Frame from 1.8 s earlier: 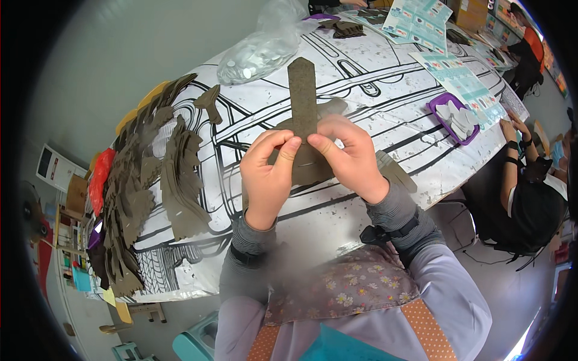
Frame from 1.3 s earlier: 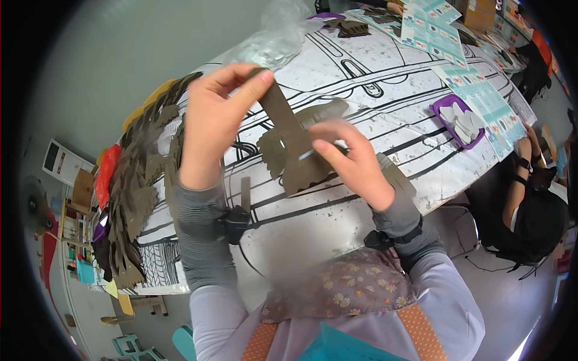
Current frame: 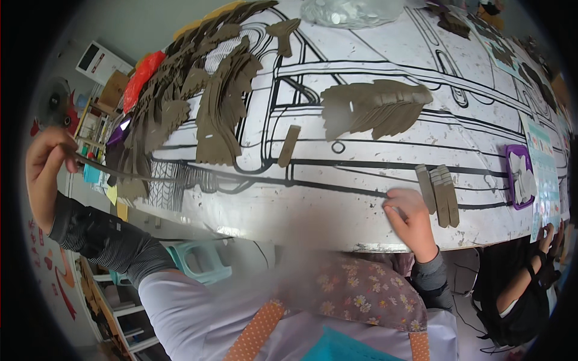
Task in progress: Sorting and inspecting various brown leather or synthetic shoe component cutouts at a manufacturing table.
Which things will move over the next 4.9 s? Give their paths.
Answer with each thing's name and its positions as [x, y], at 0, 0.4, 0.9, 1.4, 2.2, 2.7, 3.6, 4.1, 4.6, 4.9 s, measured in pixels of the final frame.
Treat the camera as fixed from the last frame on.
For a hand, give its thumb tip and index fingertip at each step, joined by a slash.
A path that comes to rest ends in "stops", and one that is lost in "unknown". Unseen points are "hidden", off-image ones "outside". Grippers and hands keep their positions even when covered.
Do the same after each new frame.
large brown leather cutout with long tab: [113, 171] [213, 130] [223, 114] stops
small brown leather strip: [289, 145] [289, 145] [290, 147] [314, 155] [417, 185] [425, 189] stops
left hand: [62, 145]/[67, 144] [202, 92]/[201, 96] [295, 140]/[281, 136] [312, 156]/[308, 152] [409, 183]/[408, 186] [398, 179]/[401, 169] [379, 138]/[371, 88] [407, 110]/[398, 70] [406, 113]/[402, 92] [395, 113]/[390, 90]
right hand: [389, 208]/[390, 205] [394, 207]/[395, 205] [391, 210]/[392, 206] [387, 208]/[390, 204] [408, 201]/[423, 195] [426, 205]/[433, 202] [408, 114]/[409, 116] [405, 114]/[405, 109] [395, 122]/[395, 114] [385, 128]/[387, 121]

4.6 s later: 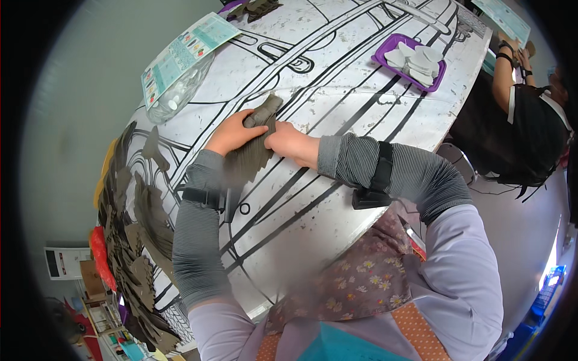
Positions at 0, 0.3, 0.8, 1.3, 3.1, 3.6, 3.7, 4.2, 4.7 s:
fanned stack of brown leather cutouts: [253, 143] [251, 146] [250, 146] [249, 147] [227, 171] stops
black strap-on camera with cable: hidden hidden hidden hidden [367, 232] [290, 232] [273, 229] [251, 223] [253, 232]
left hand: [266, 129]/[253, 114] [259, 138]/[245, 122] [263, 139]/[244, 107] [261, 140]/[242, 106] [344, 216]/[343, 196] [283, 203]/[275, 178] [261, 204]/[253, 179] [249, 199]/[249, 178] [174, 190]/[163, 176]
right hand: [266, 144]/[264, 135] [264, 156]/[263, 147] [260, 150]/[259, 132] [261, 140]/[263, 126] [243, 102]/[240, 91] [246, 153]/[242, 149] [249, 186]/[244, 179] [282, 248]/[265, 237] [254, 298]/[241, 285]

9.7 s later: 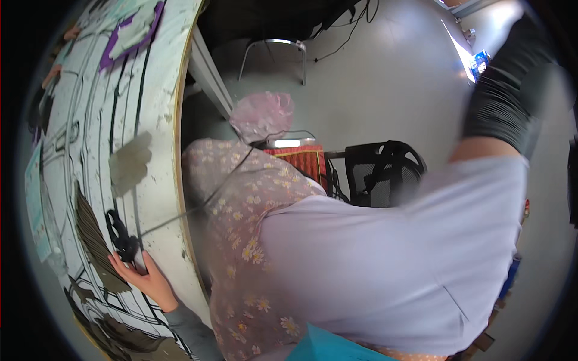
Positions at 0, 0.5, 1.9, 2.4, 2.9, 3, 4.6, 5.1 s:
black strap-on camera with cable: [144, 108] [115, 194] [232, 73] [212, 69] [210, 108] [208, 111] hidden hidden
left hand: [140, 255]/[114, 253] [147, 259]/[97, 256] [238, 82]/[232, 56] [235, 75]/[228, 42] [241, 106]/[230, 77] [233, 112]/[218, 81] unknown
right hand: outside/[202, 26] [105, 186]/[109, 216] [414, 6]/[409, 12] [450, 79]/[414, 64] [408, 202]/[413, 195] [397, 211]/[402, 204] [466, 180]/[453, 163] unknown

